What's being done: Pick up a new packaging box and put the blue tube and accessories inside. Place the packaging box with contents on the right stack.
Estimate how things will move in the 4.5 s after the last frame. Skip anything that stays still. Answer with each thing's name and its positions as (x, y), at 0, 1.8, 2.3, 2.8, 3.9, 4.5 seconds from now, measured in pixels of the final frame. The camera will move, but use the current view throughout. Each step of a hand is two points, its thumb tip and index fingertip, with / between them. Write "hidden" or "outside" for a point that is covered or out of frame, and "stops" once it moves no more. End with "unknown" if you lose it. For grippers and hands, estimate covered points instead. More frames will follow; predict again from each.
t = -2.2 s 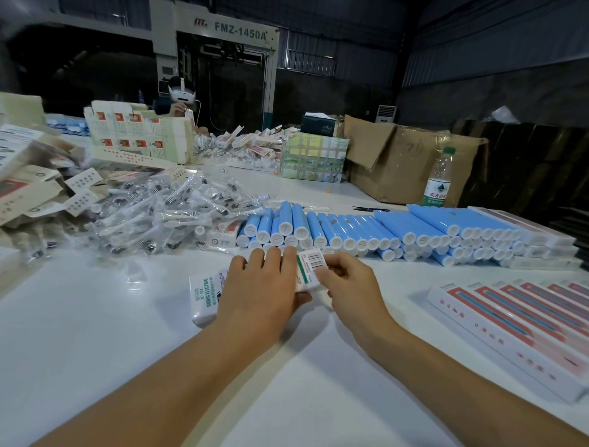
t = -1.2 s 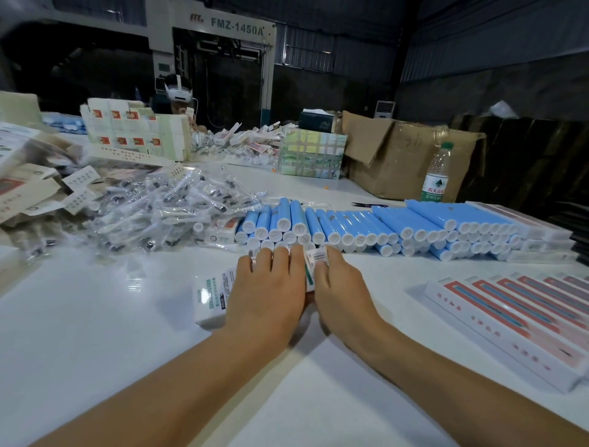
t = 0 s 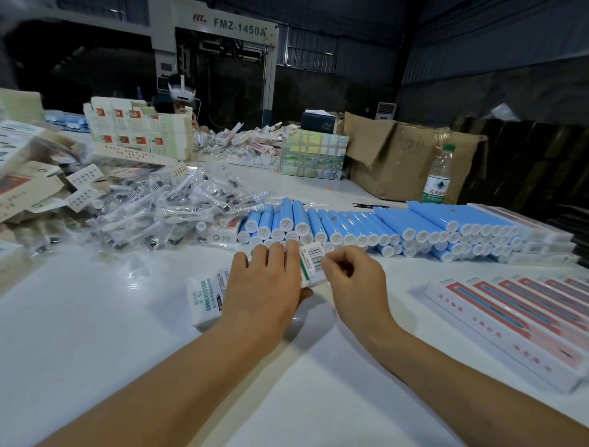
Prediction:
white and pink toothbrush box: (258, 286) (540, 331) (499, 322) stops
white and pink toothbrush box: hidden hidden outside outside (250, 245) (254, 283)
left hand: (313, 280)/(290, 230) (280, 261)/(283, 265) (292, 270)/(289, 292) (163, 197)/(157, 210) (263, 217)/(255, 232) (306, 284)/(295, 237)
right hand: (324, 259)/(322, 266) (466, 305)/(460, 281) (289, 285)/(291, 292) (285, 283)/(278, 293) (299, 248)/(285, 236) (317, 243)/(312, 252)

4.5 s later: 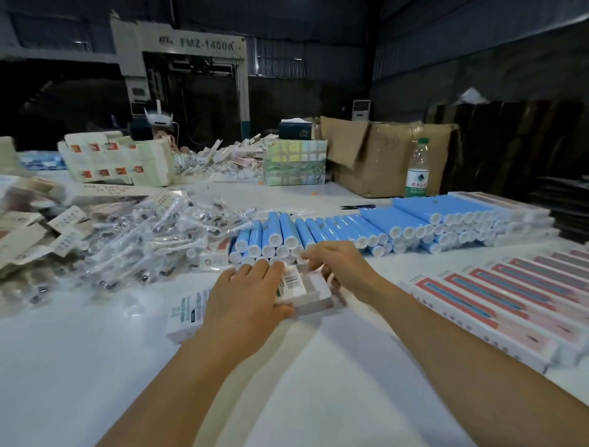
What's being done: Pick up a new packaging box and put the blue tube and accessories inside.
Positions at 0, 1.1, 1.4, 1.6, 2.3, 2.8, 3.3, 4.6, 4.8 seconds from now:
white and pink toothbrush box: (248, 301) (250, 292) (259, 295) (258, 300) (262, 303) (265, 306) (259, 298) (268, 300) (268, 304)
blue tube with white cap: (288, 229) (353, 230) (324, 253) hidden hidden hidden hidden hidden hidden
brush head in clear wrapper: hidden hidden hidden hidden (219, 227) (236, 207) (336, 253) hidden hidden
left hand: (299, 296)/(283, 251) (302, 274)/(279, 238) (314, 281)/(291, 241) (313, 286)/(291, 246) unknown
right hand: (305, 253)/(301, 263) (357, 211)/(383, 196) (344, 232)/(343, 238) (362, 234)/(349, 247) (240, 227)/(234, 229) (261, 207)/(222, 188) (354, 244)/(353, 242) (334, 262)/(318, 249) (328, 263)/(323, 273)

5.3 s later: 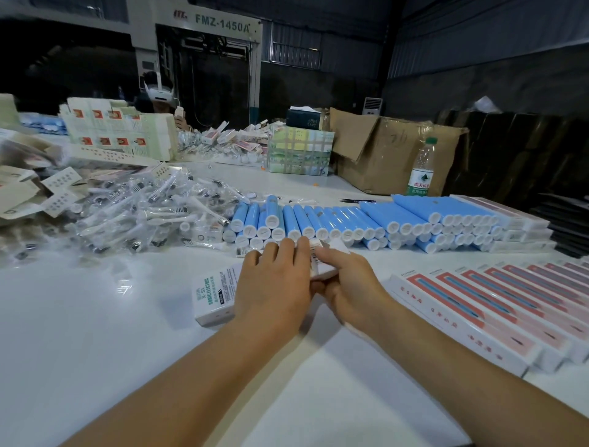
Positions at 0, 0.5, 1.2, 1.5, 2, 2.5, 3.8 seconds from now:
left hand: (316, 266)/(303, 221) (308, 271)/(297, 228) (310, 296)/(294, 242) (311, 267)/(292, 218) (308, 280)/(288, 236) (310, 278)/(292, 227) (311, 278)/(298, 228)
right hand: (311, 249)/(302, 249) (321, 246)/(299, 251) (312, 254)/(305, 242) (332, 237)/(311, 247) (324, 249)/(318, 249) (321, 255)/(317, 246) (312, 256)/(309, 258)

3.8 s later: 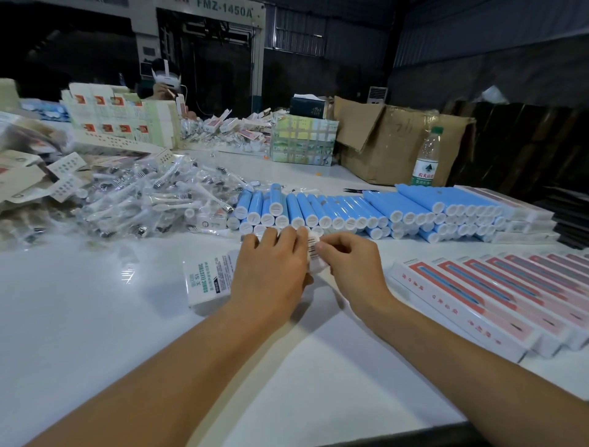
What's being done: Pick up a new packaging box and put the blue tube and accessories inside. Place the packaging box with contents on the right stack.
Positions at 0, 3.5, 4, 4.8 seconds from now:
white and pink toothbrush box: (255, 272) hidden hidden (471, 282)
white and pink toothbrush box: hidden outside (8, 197) (257, 259)

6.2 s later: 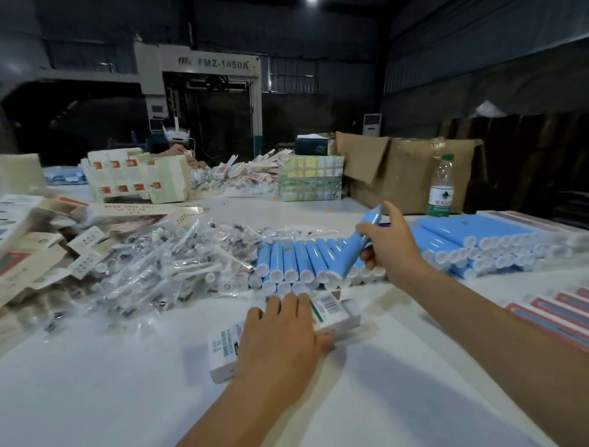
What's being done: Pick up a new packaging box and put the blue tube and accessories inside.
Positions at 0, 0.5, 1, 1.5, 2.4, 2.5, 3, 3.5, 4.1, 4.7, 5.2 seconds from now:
white and pink toothbrush box: (281, 335) (290, 333) (314, 348) (309, 349) (295, 331) (296, 329) (284, 319) (287, 324) (291, 336) (293, 333) (292, 338)
blue tube with white cap: (357, 241) (353, 292) hidden hidden hidden hidden hidden hidden hidden hidden hidden
brush head in clear wrapper: hidden hidden (248, 260) (228, 264) (362, 290) hidden hidden hidden hidden hidden hidden
left hand: (333, 325)/(306, 290) (340, 319)/(307, 280) (361, 347)/(332, 306) (348, 348)/(322, 309) (354, 324)/(318, 273) (351, 323)/(316, 271) (327, 305)/(294, 265) (334, 311)/(302, 265) (347, 321)/(313, 275) (345, 317)/(313, 272) (329, 340)/(311, 310)
right hand: (359, 227)/(380, 202) (369, 269)/(368, 277) (322, 269)/(323, 280) (264, 284)/(239, 274) (359, 272)/(353, 287) (365, 266)/(352, 279) (362, 286)/(359, 286) (352, 292)/(354, 262) (346, 295)/(343, 301) (345, 290)/(333, 296) (345, 295)/(346, 272)

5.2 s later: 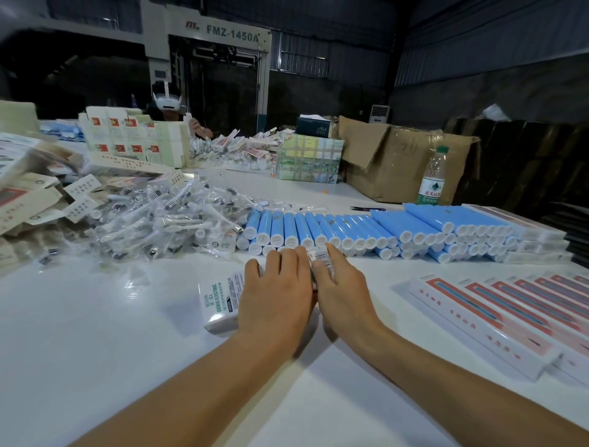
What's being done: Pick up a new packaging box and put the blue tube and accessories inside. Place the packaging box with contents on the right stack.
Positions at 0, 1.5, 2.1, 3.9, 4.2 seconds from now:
white and pink toothbrush box: (484, 322) (484, 322) (484, 322) (522, 325) (510, 324)
left hand: (300, 293)/(287, 267) (312, 277)/(286, 232) (317, 281)/(293, 241) (293, 271)/(298, 275) (307, 293)/(313, 306)
right hand: (319, 254)/(323, 237) (322, 260)/(320, 269) (322, 260)/(318, 261) (466, 291)/(460, 273) (335, 276)/(328, 285)

